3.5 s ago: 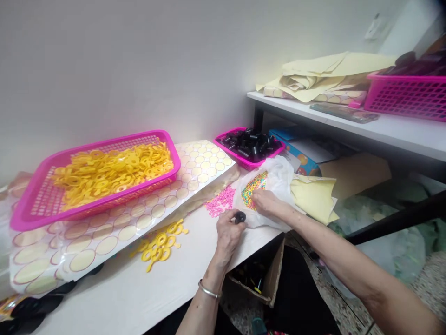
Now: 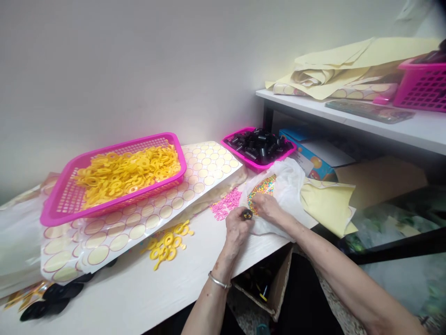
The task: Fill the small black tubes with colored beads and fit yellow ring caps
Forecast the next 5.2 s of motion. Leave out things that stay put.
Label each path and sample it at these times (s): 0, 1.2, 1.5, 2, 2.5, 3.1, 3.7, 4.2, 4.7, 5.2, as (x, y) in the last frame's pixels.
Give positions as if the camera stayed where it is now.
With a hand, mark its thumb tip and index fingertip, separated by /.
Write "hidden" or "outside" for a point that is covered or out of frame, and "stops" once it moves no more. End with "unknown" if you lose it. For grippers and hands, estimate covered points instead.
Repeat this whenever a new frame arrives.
small black tube: (246, 215) (226, 255) (226, 255) (218, 257) (222, 255) (225, 248) stops
yellow ring cap: hidden (183, 234) (183, 236) (221, 273) (226, 256) (242, 245) stops
left hand: (249, 222)/(252, 215) (228, 260)/(230, 246) (228, 261)/(229, 243) (211, 270)/(215, 264) (217, 261)/(220, 257) (229, 255)/(227, 246) stops
right hand: (256, 205)/(254, 208) (191, 230)/(187, 232) (186, 229)/(185, 232) (226, 281)/(226, 282) (225, 266)/(228, 266) (235, 225)/(236, 228) (225, 212)/(226, 213) (225, 213)/(228, 215) (226, 217)/(224, 217) (234, 233)/(235, 236)

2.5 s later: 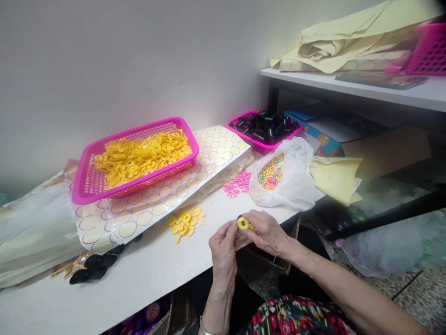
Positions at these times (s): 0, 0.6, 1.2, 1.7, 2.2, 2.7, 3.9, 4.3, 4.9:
yellow ring cap: (243, 223) (254, 217) stops
left hand: (237, 225)/(238, 224) (244, 224)/(242, 217) (243, 225)/(241, 218) (243, 225)/(241, 218) (243, 224)/(241, 219) (243, 224)/(242, 219) (243, 224)/(242, 218) (247, 222)/(242, 218) (248, 222)/(244, 219)
right hand: (244, 230)/(246, 230) (248, 199)/(248, 202) (237, 190)/(237, 191) (237, 190)/(239, 193) (238, 194)/(235, 195) (246, 207)/(247, 210) (250, 206)/(253, 210) (250, 206)/(254, 211) (246, 216)/(246, 221)

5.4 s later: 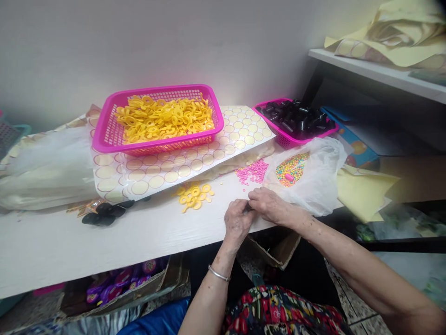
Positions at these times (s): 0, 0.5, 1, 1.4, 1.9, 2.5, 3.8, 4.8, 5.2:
yellow ring cap: (263, 208) (263, 208) (263, 208) (263, 208) (263, 208) (263, 208) (263, 208) (253, 204) (251, 205)
right hand: (255, 206)/(255, 211) (268, 205)/(266, 207) (249, 188)/(250, 192) (250, 189)/(247, 191) (255, 190)/(256, 193) (256, 204)/(257, 211) (261, 202)/(259, 205) (256, 210)/(258, 208) (255, 209)/(257, 209)

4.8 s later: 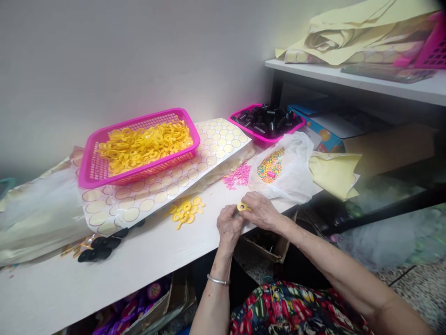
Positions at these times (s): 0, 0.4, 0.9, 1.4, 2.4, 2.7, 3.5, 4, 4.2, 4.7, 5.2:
small black tube: (238, 211) (237, 212) (242, 211) (241, 213) (239, 208) (240, 204) (239, 209) (255, 229) (281, 242) (310, 255) (310, 263)
yellow ring cap: (242, 207) (240, 208) (244, 207) (243, 208) (242, 205) (243, 201) (242, 205) (257, 224) (284, 238) (317, 253) (314, 261)
left hand: (244, 213)/(242, 209) (238, 212)/(239, 206) (241, 203)/(244, 204) (241, 200)/(243, 204) (243, 199)/(241, 208) (244, 197)/(243, 206) (240, 199)/(241, 209) (266, 236)/(261, 223) (285, 248)/(285, 233) (318, 258)/(325, 252) (310, 263)/(322, 265)
right hand: (243, 211)/(245, 210) (242, 211)/(244, 211) (241, 211)/(239, 209) (241, 199)/(240, 206) (237, 209)/(242, 207) (237, 207)/(243, 205) (236, 213)/(244, 206) (271, 239)/(265, 224) (303, 264)/(285, 228) (323, 262)/(309, 238) (317, 268)/(305, 247)

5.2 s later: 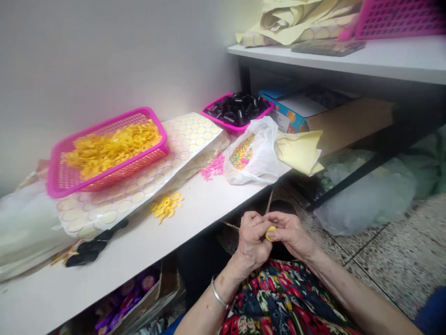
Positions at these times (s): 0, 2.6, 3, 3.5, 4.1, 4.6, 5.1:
small black tube: hidden (96, 251) (150, 220) (221, 179) (223, 170) (229, 169) (225, 179)
left hand: (269, 235)/(278, 235) (104, 249)/(92, 250) unknown
right hand: (269, 237)/(264, 222) (242, 164)/(242, 164) (240, 165)/(238, 166) (238, 167)/(238, 166) (233, 161)/(231, 162) (234, 168)/(233, 170) (242, 165)/(242, 167)

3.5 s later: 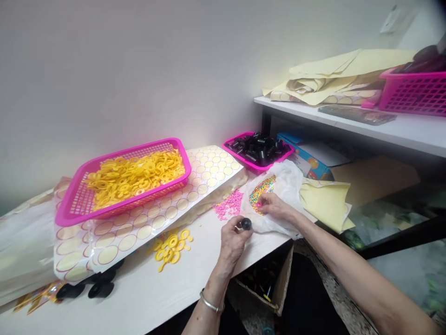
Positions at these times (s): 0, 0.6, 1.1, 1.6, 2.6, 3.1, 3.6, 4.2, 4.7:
small black tube: (245, 224) (245, 212) (252, 212) (246, 223) (240, 237) stops
left hand: (251, 232)/(248, 223) (250, 219)/(250, 213) (259, 219)/(259, 216) (252, 231)/(251, 222) (245, 242)/(244, 235) (244, 243)/(242, 234) (244, 244)/(243, 234) (245, 242)/(244, 235) (243, 243)/(245, 238)
right hand: (260, 210)/(260, 208) (256, 203)/(252, 202) (259, 213)/(256, 214) (265, 208)/(265, 211) (242, 220)/(241, 225) (257, 242)/(255, 247) (257, 236)/(255, 242) (250, 235)/(247, 238) (244, 236)/(242, 241)

